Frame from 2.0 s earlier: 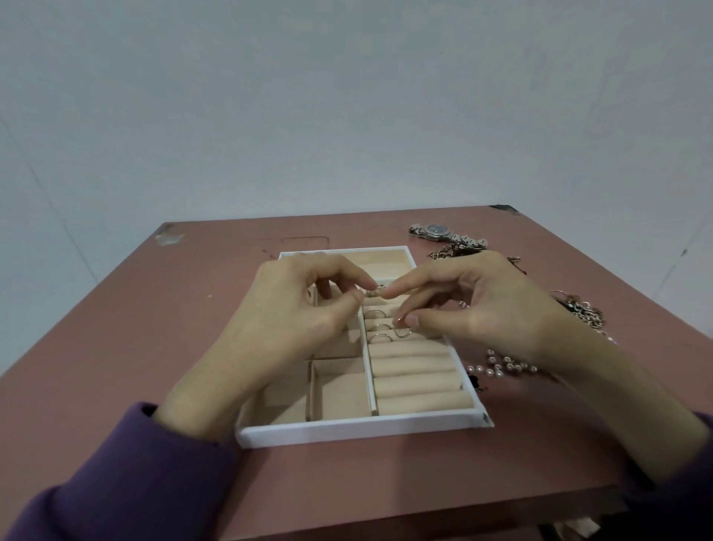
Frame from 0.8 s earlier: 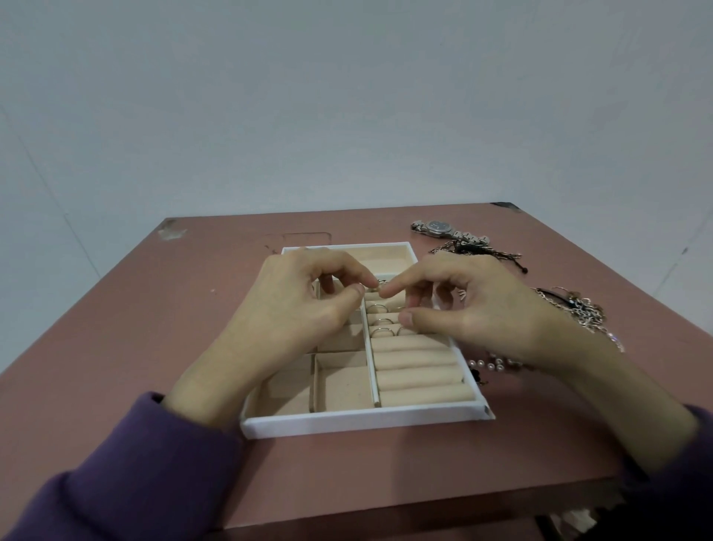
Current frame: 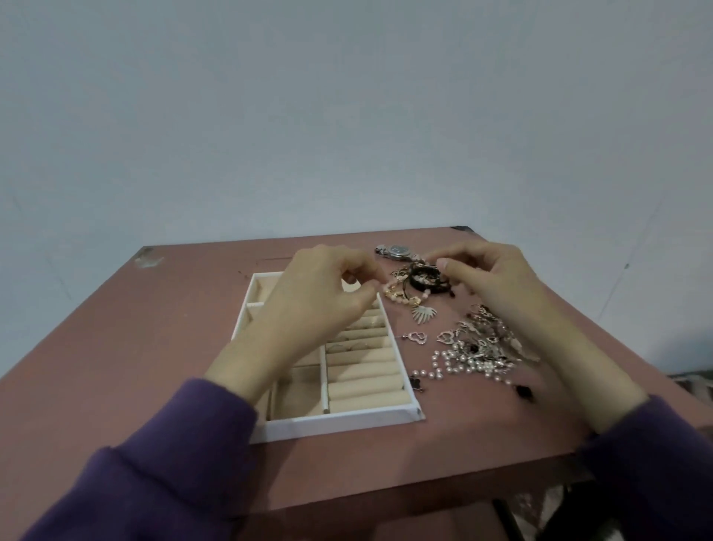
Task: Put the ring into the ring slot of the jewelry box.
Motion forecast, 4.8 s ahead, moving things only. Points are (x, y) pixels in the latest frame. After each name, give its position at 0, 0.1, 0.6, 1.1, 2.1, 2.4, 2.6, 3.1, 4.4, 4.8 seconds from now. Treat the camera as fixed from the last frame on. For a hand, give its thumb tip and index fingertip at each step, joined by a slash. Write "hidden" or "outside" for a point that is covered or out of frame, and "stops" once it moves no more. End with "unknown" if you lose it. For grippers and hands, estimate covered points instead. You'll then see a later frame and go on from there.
thin gold ring: hidden hidden (502, 304) (498, 300) (491, 303) (491, 303) (492, 303) (493, 297) (377, 340) (377, 328)
thin silver ring: hidden hidden hidden hidden hidden hidden hidden (461, 280) (349, 316) (349, 322)
left hand: (378, 281)/(392, 285) (413, 274)/(428, 275) (471, 295)/(489, 295) (475, 303)/(480, 301) (479, 313)/(485, 306) (478, 312)/(483, 297) (466, 295)/(473, 284) (458, 287)/(465, 281) (352, 316)/(353, 316) (352, 320)/(353, 318)
right hand: (436, 262)/(424, 259) (475, 262)/(466, 260) (509, 297)/(500, 294) (497, 286)/(505, 299) (487, 304)/(493, 305) (488, 302)/(492, 294) (489, 303)/(491, 302) (488, 302)/(492, 293) (376, 340)/(378, 343) (378, 335)/(368, 329)

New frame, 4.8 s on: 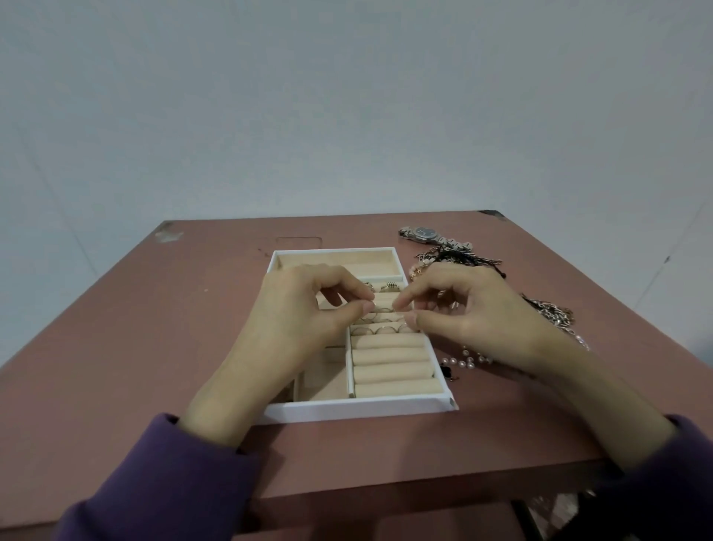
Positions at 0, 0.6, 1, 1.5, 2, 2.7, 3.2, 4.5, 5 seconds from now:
thin silver ring: (373, 305) (378, 330) (373, 341) (383, 356) (378, 355) (361, 335) (357, 342) hidden hidden
left hand: (376, 303)/(378, 300) (386, 333)/(383, 328) (377, 340)/(371, 345) (379, 331)/(388, 318) (355, 283)/(368, 273) (351, 283)/(367, 273) (351, 282)/(366, 273) (496, 304)/(507, 301) (490, 320)/(509, 301)
right hand: (403, 320)/(393, 313) (403, 322)/(391, 296) (402, 321)/(389, 295) (402, 314)/(389, 298) (373, 368)/(367, 354) (357, 337)/(352, 338) (358, 345)/(350, 349) (536, 294)/(507, 308) (528, 302)/(502, 310)

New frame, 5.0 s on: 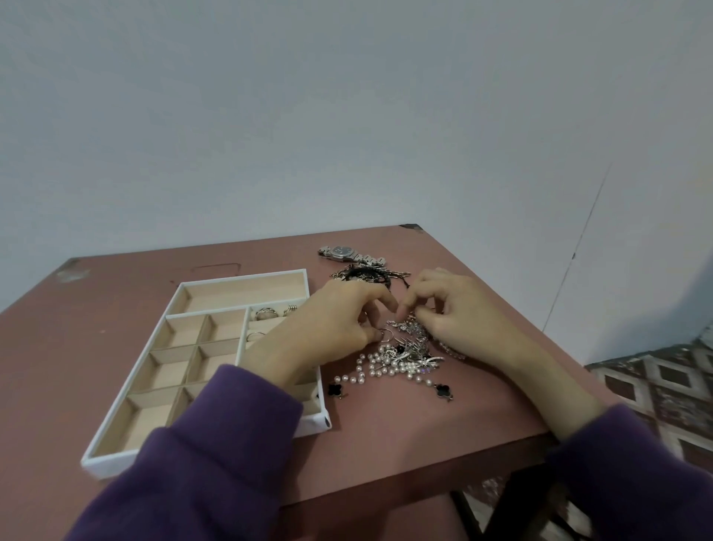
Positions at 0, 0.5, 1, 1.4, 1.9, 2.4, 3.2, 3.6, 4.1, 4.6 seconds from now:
slim silver band ring: (381, 330) (377, 321) (384, 317) (400, 299) (402, 300) (402, 300) (296, 360) (299, 363) (297, 355) (296, 357)
thin silver hoop ring: hidden (380, 336) (380, 336) (380, 336) (385, 334) (378, 311) (280, 350) (273, 341) (271, 341) (277, 354)
left hand: (386, 333)/(402, 314) (372, 316)/(392, 298) (387, 314)/(399, 290) (356, 308)/(373, 298) (392, 332)/(398, 321) (376, 315)/(386, 304) (287, 351)/(282, 352) (281, 343)/(274, 345) (280, 343)/(272, 344) (290, 357)/(281, 354)
right hand: (420, 312)/(394, 323) (405, 315)/(391, 321) (382, 321)/(392, 323) (397, 297)/(408, 302) (398, 297)/(408, 304) (396, 301)/(402, 306) (296, 354)/(309, 359) (300, 353)/(311, 360) (295, 349)/(300, 352) (298, 352)/(284, 338)

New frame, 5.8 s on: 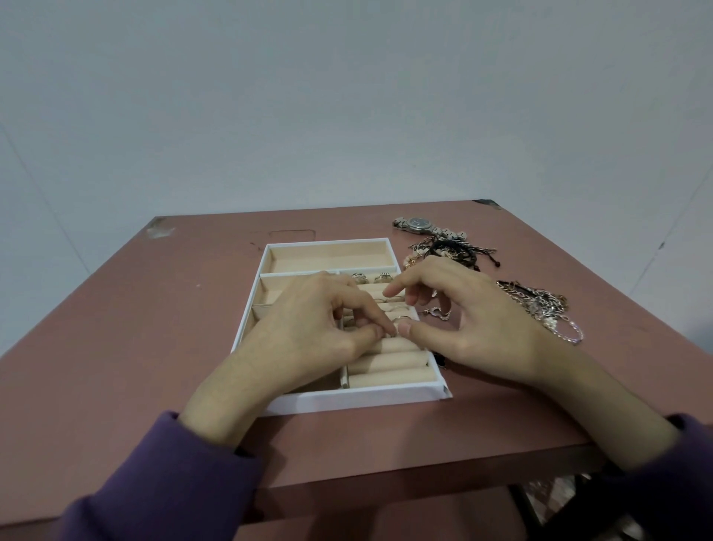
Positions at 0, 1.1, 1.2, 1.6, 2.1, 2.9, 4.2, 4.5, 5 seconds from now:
left hand: (388, 330)/(404, 329) (460, 296)/(491, 297) (468, 294)/(505, 298) (478, 293)/(514, 290) (463, 284)/(509, 289) (471, 293)/(513, 295) (489, 297)/(502, 295) (482, 297)/(484, 298) (508, 310)/(503, 301)
right hand: (400, 323)/(384, 299) (558, 287)/(522, 302) (561, 286)/(523, 301) (576, 274)/(525, 274) (572, 272)/(528, 277) (513, 300)/(516, 300) (497, 298)/(497, 294) (497, 298)/(503, 299) (507, 279)/(504, 279)

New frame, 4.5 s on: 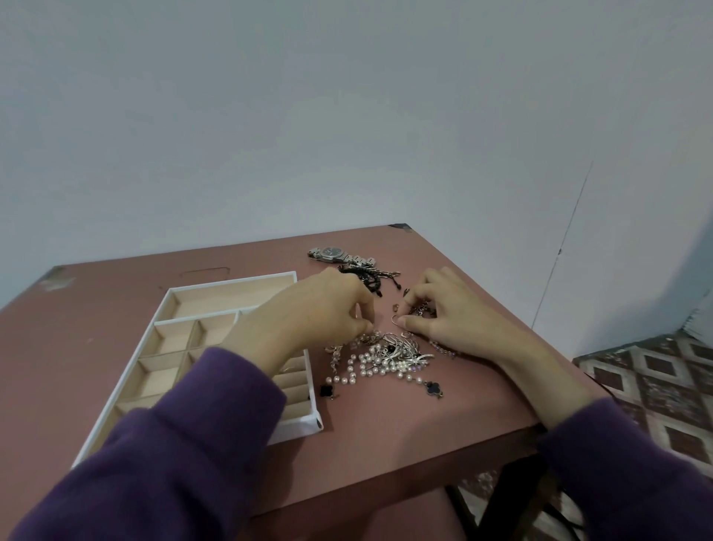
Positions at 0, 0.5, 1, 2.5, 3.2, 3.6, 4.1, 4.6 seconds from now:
delicate metal ring: hidden (392, 320) (378, 312) (314, 313) (311, 313) (302, 315) (262, 338) (252, 383)
small silver ring: hidden hidden hidden hidden (357, 314) (362, 311) (345, 306) (268, 377)
left hand: (373, 322)/(377, 323) (400, 332)/(395, 323) (382, 317)/(380, 307) (325, 327)/(319, 319) (320, 327)/(318, 320) (313, 326)/(306, 320) (263, 337)/(267, 334) (254, 383)/(250, 382)
right hand: (391, 321)/(397, 321) (398, 303)/(397, 302) (390, 317)/(394, 316) (395, 321)/(393, 314) (357, 317)/(357, 312) (361, 319)/(365, 316) (347, 307)/(345, 302) (261, 371)/(258, 370)

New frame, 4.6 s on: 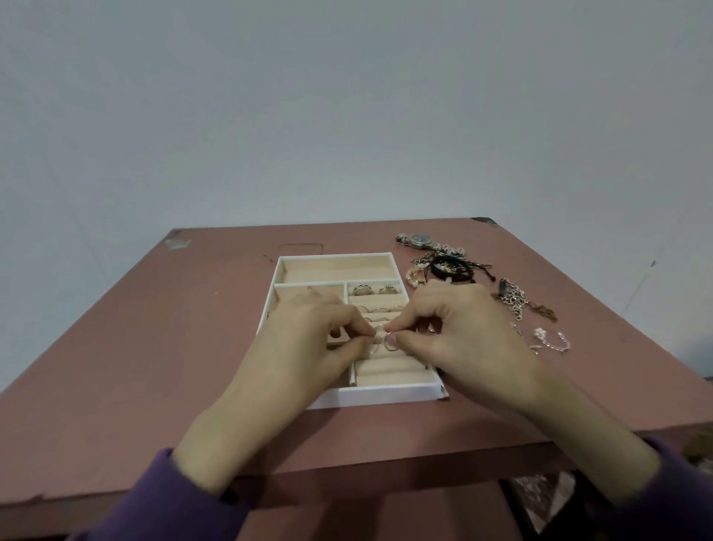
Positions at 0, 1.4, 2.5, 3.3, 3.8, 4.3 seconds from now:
left hand: (377, 347)/(376, 345) (335, 306)/(346, 300) (337, 346)/(376, 350) (431, 292)/(457, 286) (432, 291)/(451, 291) (427, 295)/(450, 295)
right hand: (384, 337)/(383, 336) (387, 351)/(380, 352) (389, 349)/(379, 351) (533, 316)/(485, 328) (538, 312)/(483, 311) (532, 314)/(473, 310)

